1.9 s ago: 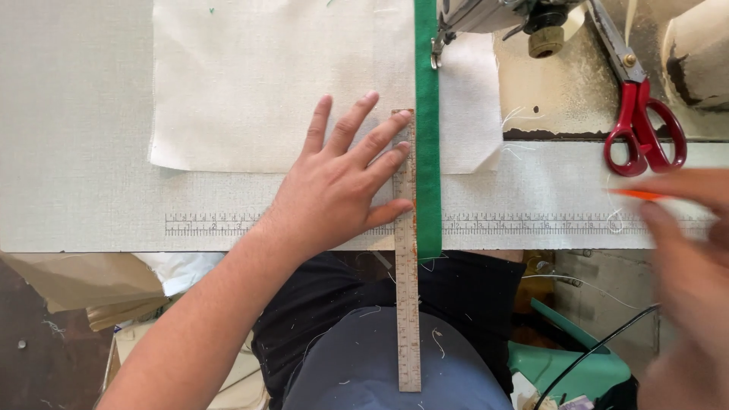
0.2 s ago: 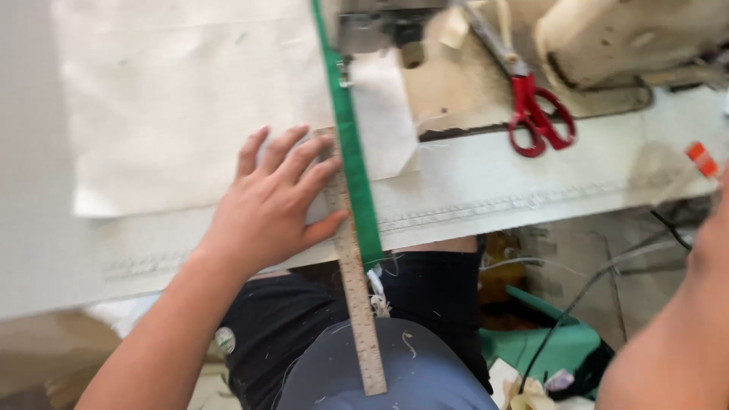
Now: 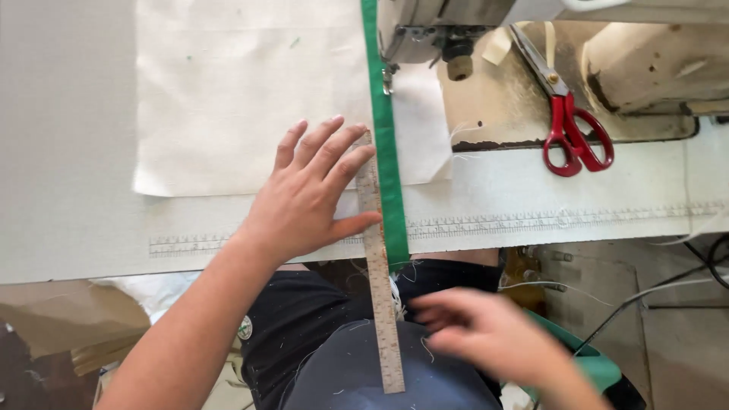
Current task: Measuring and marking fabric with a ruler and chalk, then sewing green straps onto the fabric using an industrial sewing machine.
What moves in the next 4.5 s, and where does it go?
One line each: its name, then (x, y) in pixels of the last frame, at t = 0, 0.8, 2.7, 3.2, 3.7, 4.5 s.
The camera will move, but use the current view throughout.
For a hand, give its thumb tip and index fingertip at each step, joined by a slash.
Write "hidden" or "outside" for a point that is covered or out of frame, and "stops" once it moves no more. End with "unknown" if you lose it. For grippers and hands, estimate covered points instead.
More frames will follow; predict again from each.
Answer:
white fabric panel: (279, 85) (279, 85) (268, 38) (262, 35) (273, 43) (332, 169)
green strap: (384, 137) (384, 137) (385, 116) (381, 113) (384, 115) (374, 99)
left hand: (383, 216)/(371, 150) (382, 181)/(372, 140) (391, 133)/(380, 69) (389, 131)/(379, 66) (390, 131)/(381, 68) (338, 146)/(310, 101)

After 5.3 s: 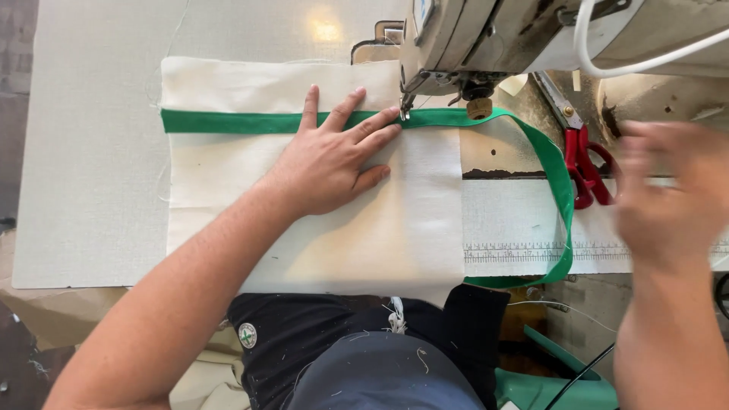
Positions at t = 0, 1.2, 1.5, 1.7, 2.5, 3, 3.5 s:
white fabric panel: (319, 199) (310, 187) (316, 185) (305, 177) (496, 197) (496, 189) (483, 160)
green strap: (439, 117) (427, 102) (431, 108) (421, 108) (398, 192) (403, 187) (399, 162)
left hand: (392, 171)/(400, 124) (385, 150)/(394, 107) (368, 136)/(381, 98) (259, 100)/(272, 80) (408, 236)/(405, 158) (411, 235)/(402, 158) (416, 250)/(405, 178)

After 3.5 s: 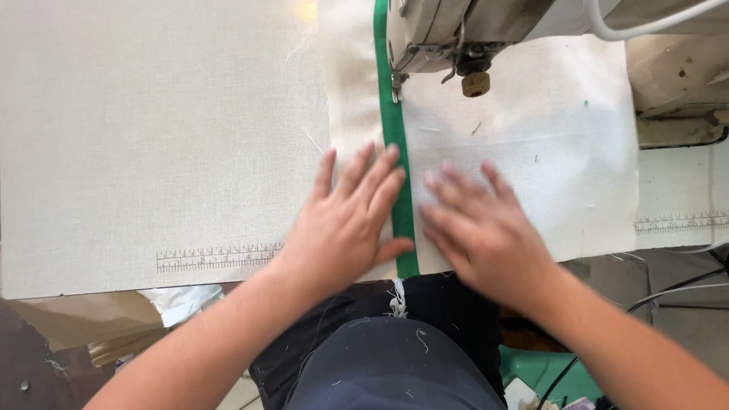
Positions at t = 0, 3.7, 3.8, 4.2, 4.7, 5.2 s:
white fabric panel: (484, 137) (70, 15) (66, 45) (102, 203) (112, 197) (91, 198)
green strap: (394, 142) (53, 98) (56, 162) (267, 167) (284, 213) (259, 212)
red-handled scissors: (581, 111) (581, 111) (581, 111) (584, 118) (391, 274) (468, 223)
left hand: (416, 235)/(401, 160) (218, 65)/(138, 68) (220, 96)/(152, 24) (292, 200)/(253, 135) (309, 253)/(273, 179) (287, 260)/(246, 186)

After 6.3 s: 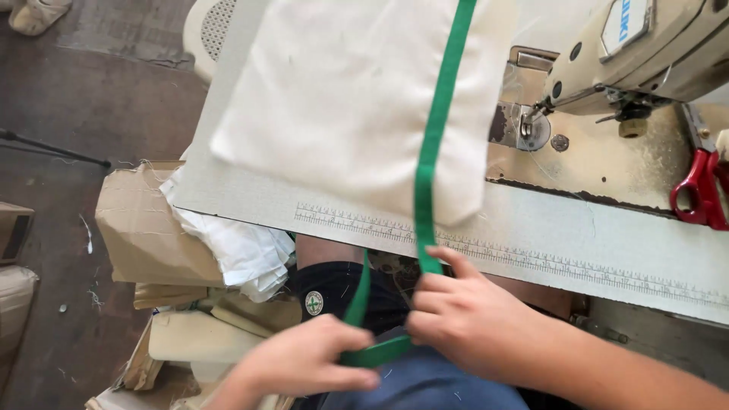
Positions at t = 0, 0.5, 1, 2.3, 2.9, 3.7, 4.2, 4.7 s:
white fabric panel: (364, 97) (364, 97) (364, 97) (364, 97) (364, 97) (392, 124) (387, 136) (388, 137)
green strap: (425, 216) (361, 315) (358, 218) (421, 178) (442, 160) (446, 161) (443, 168) (444, 175)
left hand: (376, 384)/(349, 371) (245, 310)/(241, 319) (156, 202)/(125, 224) outside (428, 28)/(419, 31) (437, 108)/(440, 79) (439, 115)/(437, 67) (447, 124)/(436, 68)
right hand: (406, 332)/(430, 334) (471, 362)/(472, 362) (440, 250)/(430, 251) (442, 201)/(427, 197) (458, 191)/(448, 197) (448, 201)/(431, 185) (425, 247)/(428, 202) (430, 273)/(435, 243)

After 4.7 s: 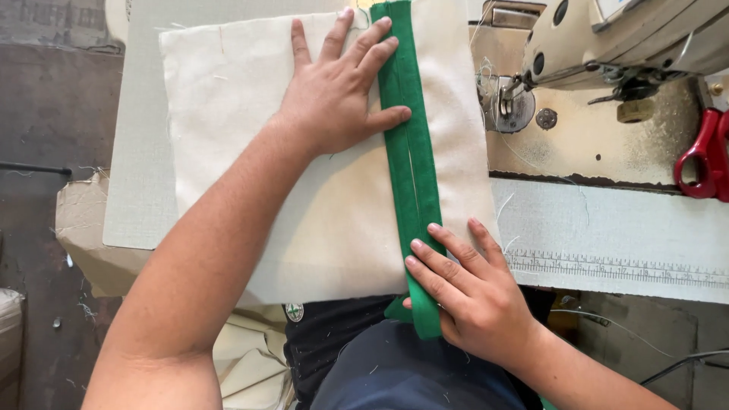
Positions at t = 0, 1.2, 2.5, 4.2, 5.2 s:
orange tailor's chalk: hidden hidden hidden outside (404, 207)
white fabric panel: (325, 159) (334, 139) (341, 131) (308, 149) (282, 174)
green strap: (412, 177) (424, 179) (418, 162) (413, 168) (412, 179)
left hand: (412, 112)/(394, 41) (421, 201)/(414, 158) (426, 225)/(415, 148) (425, 226)/(410, 151) (420, 229)/(403, 150)
right hand: (405, 296)/(407, 263) (424, 269)/(415, 241) outside (706, 233)/(722, 215) (410, 204)/(404, 208)

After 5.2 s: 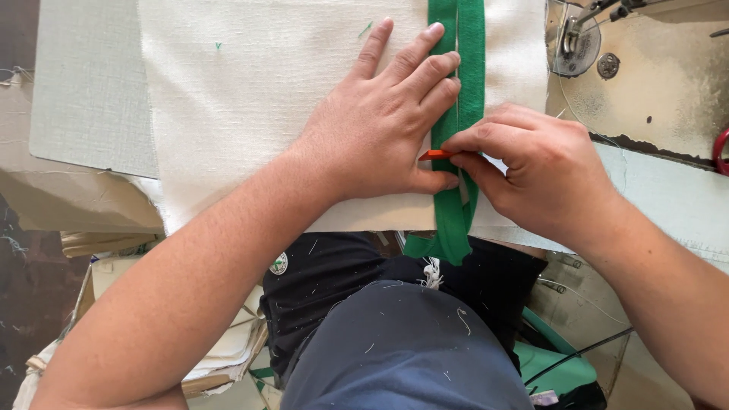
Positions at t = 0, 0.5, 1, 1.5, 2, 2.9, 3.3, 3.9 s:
white fabric panel: (319, 80) (371, 58) (374, 91) (318, 139) (568, 165) (616, 176) (623, 171) (625, 172)
green strap: (458, 120) (499, 126) (482, 111) (336, 165) (519, 163) (515, 165) (521, 159) (523, 160)
left hand: (457, 181)/(453, 81) (499, 187)/(485, 98) (494, 127)/(484, 46) (358, 208)/(359, 152) (538, 210)/(532, 168) (532, 185)/(537, 151) (526, 164)/(541, 121) (534, 166)/(545, 105)

